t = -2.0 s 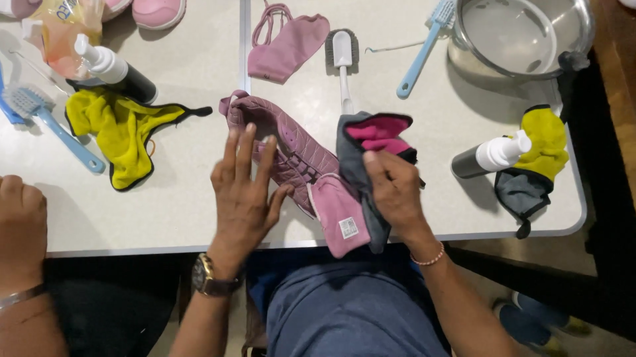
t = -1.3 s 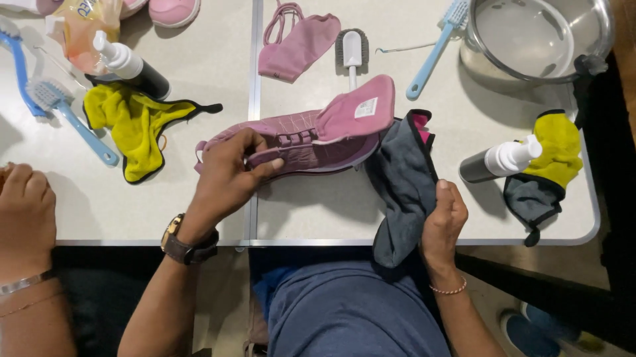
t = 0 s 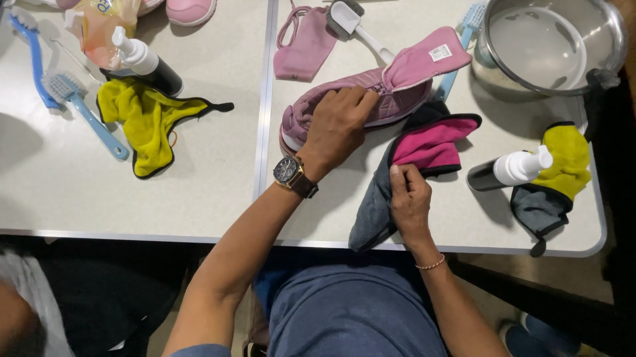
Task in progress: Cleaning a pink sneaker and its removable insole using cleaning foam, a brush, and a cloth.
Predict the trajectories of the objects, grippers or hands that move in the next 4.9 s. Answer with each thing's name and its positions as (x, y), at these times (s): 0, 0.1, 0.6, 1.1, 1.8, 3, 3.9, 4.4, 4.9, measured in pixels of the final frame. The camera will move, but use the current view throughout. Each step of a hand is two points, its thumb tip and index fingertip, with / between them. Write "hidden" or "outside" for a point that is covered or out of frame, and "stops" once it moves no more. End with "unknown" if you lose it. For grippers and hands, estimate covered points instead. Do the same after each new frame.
pink insole: (305, 48) (305, 48) (313, 46) (244, 40) (349, 221) (331, 204) (331, 205) (330, 203) (359, 194)
grey and magenta cloth: (409, 167) (411, 166) (417, 164) (427, 179) (430, 171) (414, 178) (420, 175) stops
black foam bottle with white pump: (508, 171) (508, 171) (508, 171) (508, 171) (508, 171) (508, 171) (522, 173) (456, 201) (439, 209)
left hand: (364, 107)/(371, 99) (380, 112)/(368, 99) (302, 74)/(288, 74) (230, 45)/(220, 48) (331, 222)/(323, 214) (371, 233)/(374, 197) (430, 262)/(437, 226) (393, 233)/(390, 199) (382, 240)/(376, 203)
right hand: (397, 166)/(390, 180) (401, 168)/(391, 183) (400, 171)/(395, 185) (429, 199)/(430, 220) (403, 240)/(364, 206) (411, 213)/(415, 187) (489, 175)/(560, 149) (429, 208)/(480, 166) (417, 217)/(441, 178)

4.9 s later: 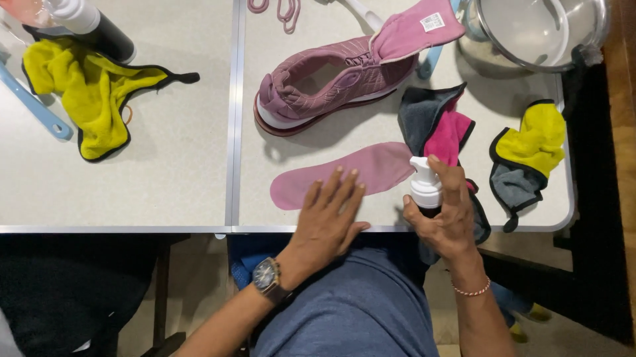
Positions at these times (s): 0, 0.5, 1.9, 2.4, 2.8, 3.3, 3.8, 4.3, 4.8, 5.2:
pink insole: (345, 176) (341, 174) (339, 176) (338, 179) (338, 177) (331, 177) (324, 176) stops
black foam bottle with white pump: (428, 190) (342, 210) (392, 184) (501, 162) (515, 138) (511, 130) stops
white brush with grey bristles: (364, 13) (364, 13) (364, 13) (364, 13) (364, 13) (364, 13) outside (343, 73) (356, 185) (389, 179)
left hand: (372, 225)/(365, 185) (315, 235)/(304, 199) (313, 233)/(304, 199) (309, 233)/(302, 201) (306, 235)/(301, 203) (290, 201)/(282, 180) (300, 215)/(292, 193) (303, 214)/(295, 193) (312, 223)/(301, 195) (312, 224)/(305, 192)
right hand: (407, 199)/(434, 158) (326, 221)/(326, 182) (378, 194)/(380, 161) (487, 149)/(545, 130) (507, 121)/(549, 123) (364, 12)/(369, 17) outside unknown

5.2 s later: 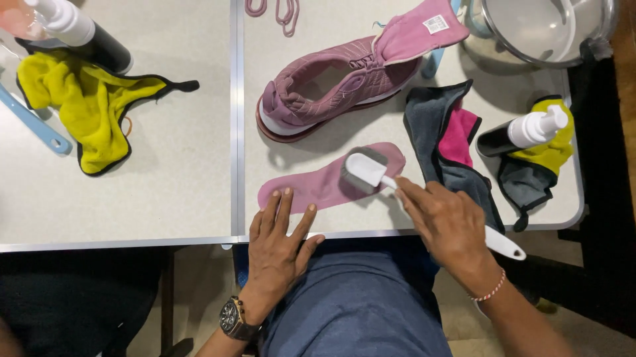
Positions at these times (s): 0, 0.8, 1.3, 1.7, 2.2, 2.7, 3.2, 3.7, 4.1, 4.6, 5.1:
white brush with grey bristles: (402, 189) (403, 166) (411, 161) (404, 164) (420, 162) (425, 147) (419, 173) (439, 168) (432, 183) (423, 193) (412, 191)
left hand: (322, 235)/(315, 204) (320, 236)/(312, 207) (317, 236)/(313, 210) (315, 238)/(312, 212) (314, 237)/(312, 214) (311, 238)/(307, 217) (334, 235)/(324, 200) (339, 236)/(323, 203) (339, 237)/(325, 203) (341, 234)/(325, 201) (346, 235)/(334, 205)
right hand: (399, 197)/(396, 180) (395, 171)/(398, 161) (399, 165)/(406, 151) (392, 171)/(398, 160) (404, 169)/(412, 156) (417, 155)/(426, 152) (412, 177)/(427, 185) (434, 172)/(451, 187) (420, 187)/(437, 197) (417, 202)/(427, 200) (407, 196)/(419, 197)

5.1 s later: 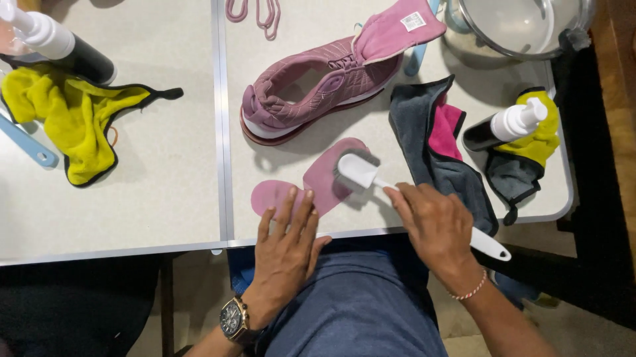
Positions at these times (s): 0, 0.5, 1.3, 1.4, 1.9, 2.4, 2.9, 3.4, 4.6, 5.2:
pink insole: (312, 183) (312, 194) (311, 191) (315, 193) (315, 195) (312, 196) (309, 196) (296, 201) (285, 202) (285, 199)
white brush with grey bristles: (390, 188) (392, 180) (401, 144) (396, 160) (397, 156) (389, 160) (364, 181) (378, 182) (381, 211) (411, 219)
left hand: (330, 235)/(316, 205) (333, 241)/(323, 211) (332, 239)/(321, 213) (337, 231)/(322, 220) (346, 226)/(331, 195) (346, 228)/(333, 196) (344, 227)/(332, 195) (318, 224)/(314, 212) (318, 220)/(322, 203) (318, 219)/(322, 198)
right hand: (388, 193)/(401, 193) (390, 184)/(410, 192) (397, 147)/(418, 165) (393, 162)/(409, 174) (392, 160)/(402, 167) (385, 165)/(396, 159) (365, 180)/(377, 182) (377, 182)/(395, 187) (378, 213)/(401, 222) (405, 219)/(433, 229)

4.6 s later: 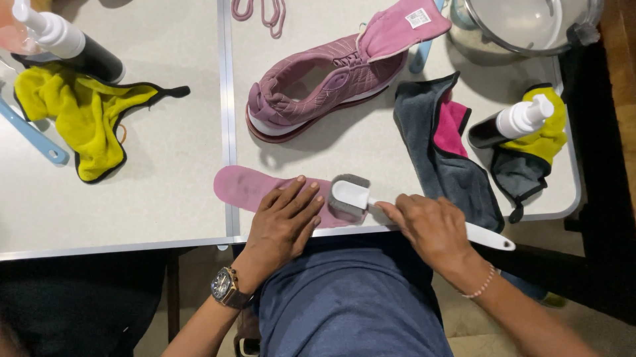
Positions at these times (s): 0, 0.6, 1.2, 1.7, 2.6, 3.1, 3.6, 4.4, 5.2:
pink insole: (290, 197) (291, 195) (291, 193) (291, 194) (307, 193) (303, 193) (305, 192) stops
white brush with grey bristles: (386, 207) (415, 214) (401, 210) (384, 219) (356, 205) (390, 180) (406, 169) (360, 190) (374, 165)
left hand: (323, 215)/(327, 198) (323, 215)/(327, 194) (325, 213)/(327, 187) (326, 212)/(327, 186) (326, 231)/(316, 204) (326, 234)/(315, 204) (327, 234)/(316, 204) (330, 234)/(318, 205) (322, 240)/(310, 211)
right hand: (382, 209)/(406, 218) (409, 215)/(437, 225) (396, 215)/(422, 224) (385, 221)/(407, 228) (357, 204)/(379, 214) (382, 182)/(412, 201) (396, 171)/(430, 196) (352, 189)/(381, 200) (363, 162)/(396, 178)

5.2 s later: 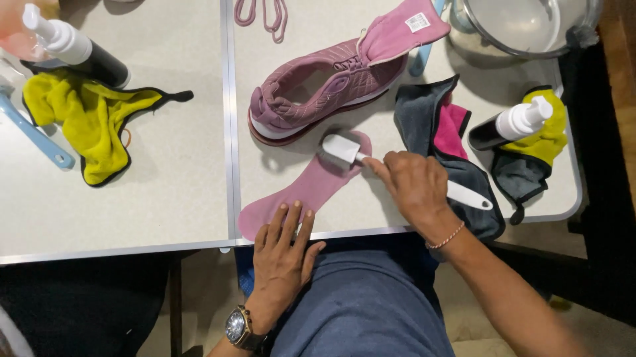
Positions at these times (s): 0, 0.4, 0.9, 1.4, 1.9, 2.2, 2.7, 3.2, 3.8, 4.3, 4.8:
pink insole: (308, 188) (307, 190) (309, 189) (310, 189) (310, 186) (310, 188) (311, 187) (312, 185) (323, 192) (342, 178) (337, 181)
white brush with grey bristles: (376, 166) (349, 199) (408, 140) (408, 177) (373, 188) (397, 168) (408, 145) (396, 145) (429, 192) (420, 190) (414, 179)
left hand: (324, 240)/(312, 211) (325, 239)/(313, 211) (322, 238)/(312, 211) (321, 237)/(312, 210) (320, 237)/(312, 211) (322, 237)/(313, 211) (321, 238)/(312, 211) (319, 241)/(313, 212) (339, 190)/(362, 178) (335, 191)/(313, 168) (342, 242)/(334, 196)
right hand: (365, 163)/(397, 179) (344, 194)/(374, 205) (396, 142)/(427, 166) (403, 179)/(434, 200) (366, 189)/(397, 202) (388, 171)/(420, 192) (395, 147)/(428, 168) (385, 145)/(419, 166) (433, 193)/(437, 206) (421, 192)/(427, 203) (414, 180)/(440, 199)

